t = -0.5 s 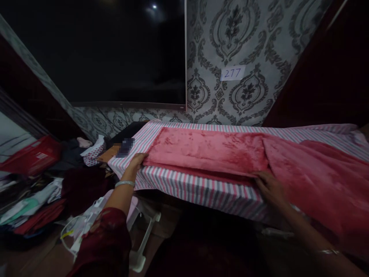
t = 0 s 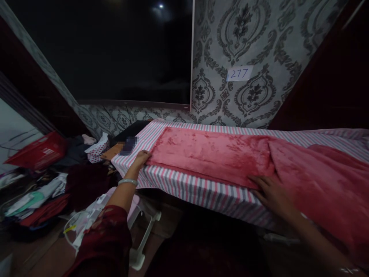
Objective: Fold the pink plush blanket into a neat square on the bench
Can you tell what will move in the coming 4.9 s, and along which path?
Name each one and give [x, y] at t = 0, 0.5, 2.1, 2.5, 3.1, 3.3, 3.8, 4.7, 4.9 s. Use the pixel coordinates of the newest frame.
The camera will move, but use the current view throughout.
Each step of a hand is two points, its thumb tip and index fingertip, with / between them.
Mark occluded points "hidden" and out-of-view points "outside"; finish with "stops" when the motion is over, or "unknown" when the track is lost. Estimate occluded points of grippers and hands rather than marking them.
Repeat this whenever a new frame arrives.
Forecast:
pink plush blanket: [257, 158] [252, 153] [238, 154] [230, 154] [255, 153] [240, 148] [216, 150] [216, 151] [228, 151]
left hand: [153, 154]/[151, 154] [145, 147]/[145, 143] [216, 174]/[225, 169] unknown
right hand: [253, 188]/[248, 178] [249, 179]/[238, 171] outside outside outside [319, 127]/[311, 123] [238, 186]/[234, 178] [282, 235]/[277, 233] [365, 271]/outside

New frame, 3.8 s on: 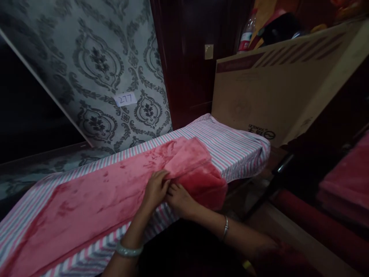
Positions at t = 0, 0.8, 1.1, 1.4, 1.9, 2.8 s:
pink plush blanket: [133, 183] [138, 181] [143, 178] [136, 178] [137, 178] [132, 186]
left hand: [167, 180]/[170, 174] [198, 156]/[202, 154] [194, 147]/[193, 147] [206, 150]/[204, 153] [204, 150]/[206, 151] [204, 164]/[203, 149]
right hand: [168, 201]/[162, 196] [211, 209]/[211, 209] [234, 198]/[236, 189] [216, 167]/[210, 155] [203, 153]/[208, 160] [208, 145]/[204, 145]

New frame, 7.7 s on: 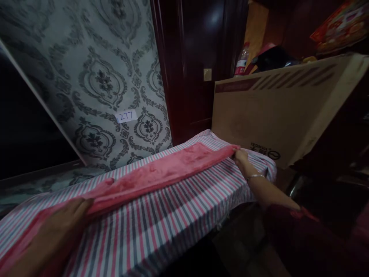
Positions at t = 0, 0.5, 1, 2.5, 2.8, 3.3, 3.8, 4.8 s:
pink plush blanket: [130, 187] [144, 191] [154, 194] [172, 180] [172, 179] [174, 173] [174, 173] [176, 177]

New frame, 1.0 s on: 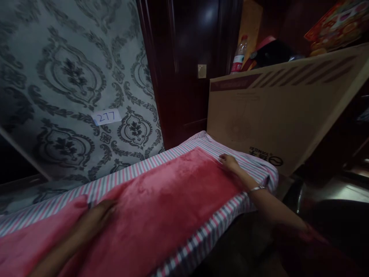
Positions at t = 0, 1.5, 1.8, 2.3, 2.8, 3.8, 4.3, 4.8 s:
pink plush blanket: [138, 215] [164, 190] [164, 188] [166, 182] [166, 183] [168, 188] [166, 185] [166, 183]
right hand: [220, 159]/[219, 158] [207, 143]/[208, 141] [206, 142]/[207, 140] [218, 149]/[221, 151] [223, 150]/[224, 151] [205, 142]/[206, 143] [208, 143]/[209, 143] [220, 150]/[223, 151]

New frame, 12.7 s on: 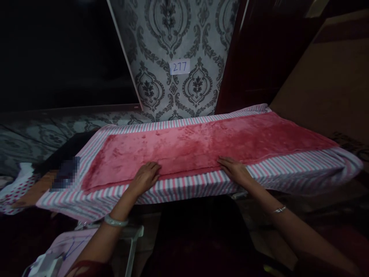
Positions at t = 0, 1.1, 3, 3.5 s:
pink plush blanket: [199, 146] [204, 147] hidden [174, 146]
left hand: [159, 174]/[163, 168] [151, 175]/[153, 177] unknown
right hand: [221, 165]/[215, 160] [218, 163]/[215, 163] [189, 165]/[187, 155] [191, 164]/[189, 155]

